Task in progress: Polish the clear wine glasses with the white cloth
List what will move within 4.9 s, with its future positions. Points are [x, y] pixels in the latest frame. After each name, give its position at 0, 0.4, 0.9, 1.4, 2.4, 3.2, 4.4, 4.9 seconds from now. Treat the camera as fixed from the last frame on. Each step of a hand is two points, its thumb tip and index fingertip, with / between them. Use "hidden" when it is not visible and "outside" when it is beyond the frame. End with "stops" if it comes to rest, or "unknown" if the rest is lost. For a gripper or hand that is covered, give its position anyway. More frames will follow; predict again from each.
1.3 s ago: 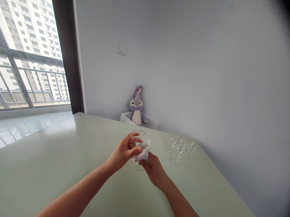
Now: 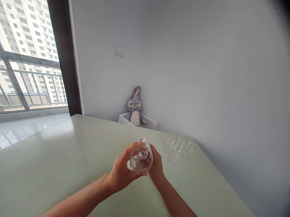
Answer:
white cloth: [141, 153] [141, 174] [143, 196] [143, 196] [145, 185] [144, 172] [149, 176] [148, 162]
clear wine glass: [141, 159] [140, 155] [146, 162] [197, 164] [180, 154] stops
left hand: [146, 173]/[142, 145] [143, 166]/[138, 141] [150, 171]/[145, 150] [137, 174]/[140, 160] [144, 213]/[144, 201] [131, 170]/[132, 159] [131, 148]/[130, 139] [131, 147]/[132, 142]
right hand: [142, 155]/[143, 144] [144, 160]/[144, 152] [146, 167]/[146, 162] [185, 163]/[183, 166] [140, 170]/[140, 163] [161, 190]/[154, 179] [169, 159]/[170, 160] [169, 163]/[166, 160]

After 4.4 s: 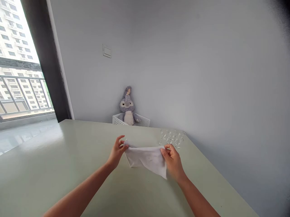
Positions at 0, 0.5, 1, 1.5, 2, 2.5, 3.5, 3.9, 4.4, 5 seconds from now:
white cloth: [146, 159] [144, 151] [142, 169] [141, 176] [138, 156] [120, 134] [54, 153] [128, 183] [74, 176] [139, 177]
left hand: [128, 145]/[125, 137] [128, 144]/[128, 140] [117, 171]/[127, 166] [118, 162]/[127, 157] [149, 157]/[145, 155] [128, 136]/[124, 131] [67, 151]/[64, 146] [131, 199]/[139, 179] [86, 177]/[87, 165] [146, 198]/[150, 188]
right hand: [162, 150]/[163, 150] [163, 153]/[160, 152] [160, 184]/[157, 179] [156, 200]/[153, 201] [157, 166]/[154, 165] [156, 167]/[154, 168] [150, 175]/[147, 174] [153, 173]/[150, 172] [154, 173]/[150, 171] [138, 160]/[134, 165]

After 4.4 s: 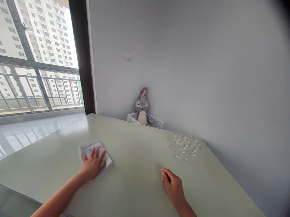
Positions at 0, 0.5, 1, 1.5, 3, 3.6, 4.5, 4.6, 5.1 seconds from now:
white cloth: [95, 158] [147, 173] [157, 152] [158, 146] [139, 179] [145, 180] stops
clear wine glass: hidden hidden hidden hidden [129, 132] [112, 124] stops
clear wine glass: hidden hidden hidden hidden [176, 143] [176, 143] [134, 141] [131, 140] [107, 131]
left hand: [103, 161]/[104, 152] [152, 194]/[157, 186] [152, 180]/[153, 184] unknown
right hand: [163, 172]/[159, 171] [148, 156]/[144, 160] [151, 146]/[151, 141] [153, 140]/[154, 137] [136, 198]/[134, 191] [173, 151]/[175, 148] [141, 156]/[138, 151] [145, 158]/[142, 154] [189, 171]/[187, 171]

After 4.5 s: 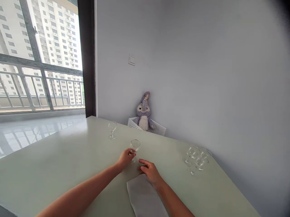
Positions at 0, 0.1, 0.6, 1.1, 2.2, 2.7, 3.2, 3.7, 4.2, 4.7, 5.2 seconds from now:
clear wine glass: [196, 165] [196, 165] [196, 165] [196, 166] [110, 144] [105, 142] [100, 140] stops
clear wine glass: [135, 149] [131, 148] [106, 136] stops
clear wine glass: [191, 156] [191, 156] [191, 156] [191, 156] [191, 156] [191, 156] [177, 155] [142, 153] [122, 136] [119, 133] [119, 133]
clear wine glass: [203, 159] [203, 159] [203, 159] [203, 159] [203, 159] [203, 159] [203, 159] [203, 159] [203, 159] [201, 161] [174, 157]
left hand: [135, 154]/[135, 152] [131, 152]/[131, 150] [111, 138]/[109, 137] [101, 143]/[101, 140] [114, 148]/[114, 146] unknown
right hand: [141, 167]/[138, 161] [146, 171]/[143, 166] [196, 189]/[194, 189] [193, 172]/[200, 166] [155, 168]/[154, 163] [183, 163]/[188, 162] [172, 157]/[174, 156] [152, 169]/[154, 158] [192, 176]/[193, 173] [197, 166]/[206, 163] [170, 159]/[170, 157]

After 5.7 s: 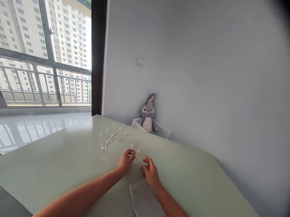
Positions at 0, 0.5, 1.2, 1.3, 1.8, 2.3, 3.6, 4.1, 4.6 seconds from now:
white cloth: [145, 200] [145, 196] [152, 152] [160, 149] [222, 183] outside [149, 192] [172, 182] hidden
clear wine glass: [135, 151] [118, 138] [119, 139] [119, 139] [119, 139] [119, 139] [117, 140] [142, 147] [151, 165]
left hand: [134, 155]/[134, 152] [120, 144]/[118, 139] [132, 161]/[133, 149] [132, 161]/[134, 149] [133, 161]/[134, 150] [134, 161]/[134, 149] [121, 144]/[115, 138] [142, 151]/[138, 144] [148, 167]/[148, 155]
right hand: [144, 166]/[145, 156] outside/[140, 205] [148, 151]/[148, 145] [157, 148]/[156, 144] [214, 177]/[215, 174] outside [150, 180]/[145, 182] [178, 177]/[169, 165] unknown

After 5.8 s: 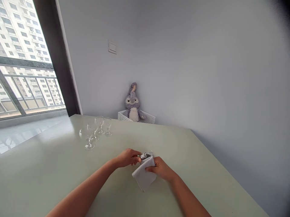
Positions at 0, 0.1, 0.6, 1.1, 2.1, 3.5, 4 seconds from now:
white cloth: [145, 172] [145, 173] [145, 167] [158, 150] [139, 158] [140, 169] [137, 173]
clear wine glass: [146, 157] [146, 157] [145, 157] [135, 144] [141, 145] [179, 137] [177, 137]
left hand: [143, 159]/[142, 160] [143, 158]/[142, 161] [142, 161]/[137, 160] [133, 146]/[133, 151] unknown
right hand: [147, 168]/[147, 168] [147, 168]/[147, 167] [144, 167]/[142, 166] [158, 155]/[152, 147] [142, 159]/[140, 161] [176, 141]/[176, 141] [137, 156]/[135, 154]

